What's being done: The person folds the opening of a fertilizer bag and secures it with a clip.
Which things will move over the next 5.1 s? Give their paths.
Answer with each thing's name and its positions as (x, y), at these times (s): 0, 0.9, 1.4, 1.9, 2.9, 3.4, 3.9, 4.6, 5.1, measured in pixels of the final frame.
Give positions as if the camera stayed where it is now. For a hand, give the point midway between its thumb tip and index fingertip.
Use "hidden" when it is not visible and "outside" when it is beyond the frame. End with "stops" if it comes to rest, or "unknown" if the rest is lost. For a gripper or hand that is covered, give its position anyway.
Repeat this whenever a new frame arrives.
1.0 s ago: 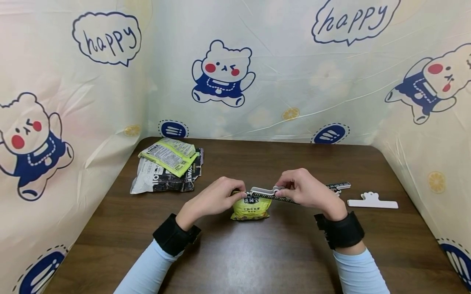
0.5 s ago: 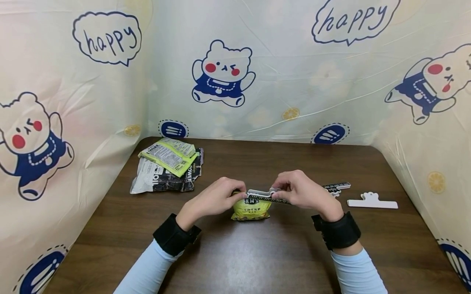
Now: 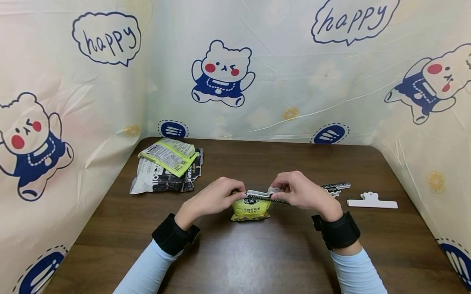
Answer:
small yellow fertilizer bag: (251, 208) (251, 209) (254, 210) (254, 211) (256, 211) (257, 211) (260, 212) stops

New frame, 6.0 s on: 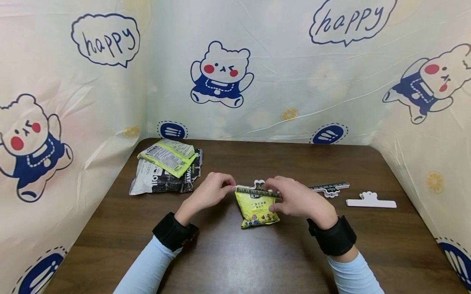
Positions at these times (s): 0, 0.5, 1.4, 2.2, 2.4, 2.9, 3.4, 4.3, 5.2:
small yellow fertilizer bag: (258, 210) (253, 209) (254, 205) (251, 202) (253, 200) (259, 189) (259, 186) (274, 177) (282, 169)
black and white patterned clip: (258, 191) (254, 190) (255, 189) (256, 185) (258, 184) (266, 175) (268, 176) (278, 168) (287, 160)
left hand: (229, 189) (226, 191) (243, 228) (241, 232) (242, 230) (246, 219) (243, 219) (242, 221) unknown
right hand: (259, 201) (254, 213) (254, 209) (252, 208) (252, 206) (260, 195) (252, 200) (260, 196) (266, 186)

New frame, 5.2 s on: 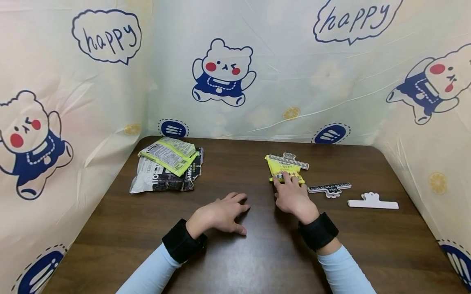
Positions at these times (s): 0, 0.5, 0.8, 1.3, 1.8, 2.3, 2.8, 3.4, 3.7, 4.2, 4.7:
small yellow fertilizer bag: (284, 169) (292, 164) (296, 162) stops
black and white patterned clip: (288, 160) (297, 156) (301, 154) (305, 151) stops
lime green and silver fertilizer bag: (170, 154) (170, 154) (170, 154) (170, 154) (170, 154) (170, 154) (170, 154) (176, 153) (188, 154) (201, 157) (201, 157)
right hand: (268, 186) (274, 179) (277, 176) (279, 174) (266, 193) (265, 195) unknown

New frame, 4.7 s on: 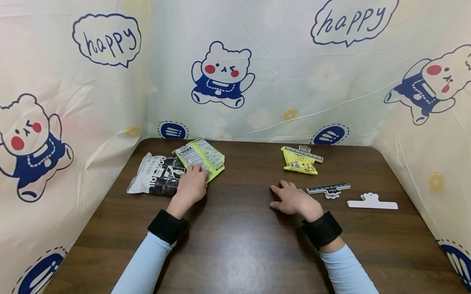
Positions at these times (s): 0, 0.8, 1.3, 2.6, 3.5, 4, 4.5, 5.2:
lime green and silver fertilizer bag: (201, 158) (214, 165) (223, 172) (233, 179) (244, 190) (251, 198) (255, 205) (255, 198)
left hand: (200, 184) (213, 191) (217, 203) (225, 209) (230, 223) (232, 229) (233, 237) (236, 219)

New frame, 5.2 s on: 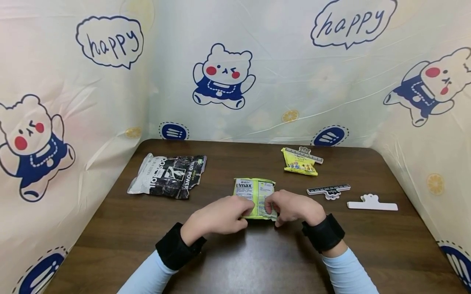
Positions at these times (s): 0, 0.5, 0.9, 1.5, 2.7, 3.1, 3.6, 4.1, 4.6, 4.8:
lime green and silver fertilizer bag: (255, 198) (255, 193) (250, 191) (245, 191) (249, 191) (249, 191) (249, 194) (248, 196) stops
left hand: (237, 220) (233, 203) (231, 185) (227, 175) (243, 185) (242, 184) (240, 184) (239, 186) (237, 189) (237, 190)
right hand: (268, 222) (266, 209) (263, 191) (258, 188) (256, 191) (258, 187) (256, 188) (253, 192) stops

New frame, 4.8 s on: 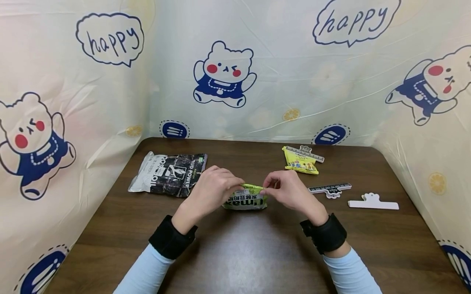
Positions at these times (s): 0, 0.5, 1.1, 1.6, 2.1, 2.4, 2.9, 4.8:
left hand: (238, 189) (237, 188) (233, 185) (229, 185) (236, 185) (238, 188) (238, 189) unknown
right hand: (256, 193) (256, 193) (255, 193) (255, 192) (257, 192) (257, 192) (249, 192) (243, 192)

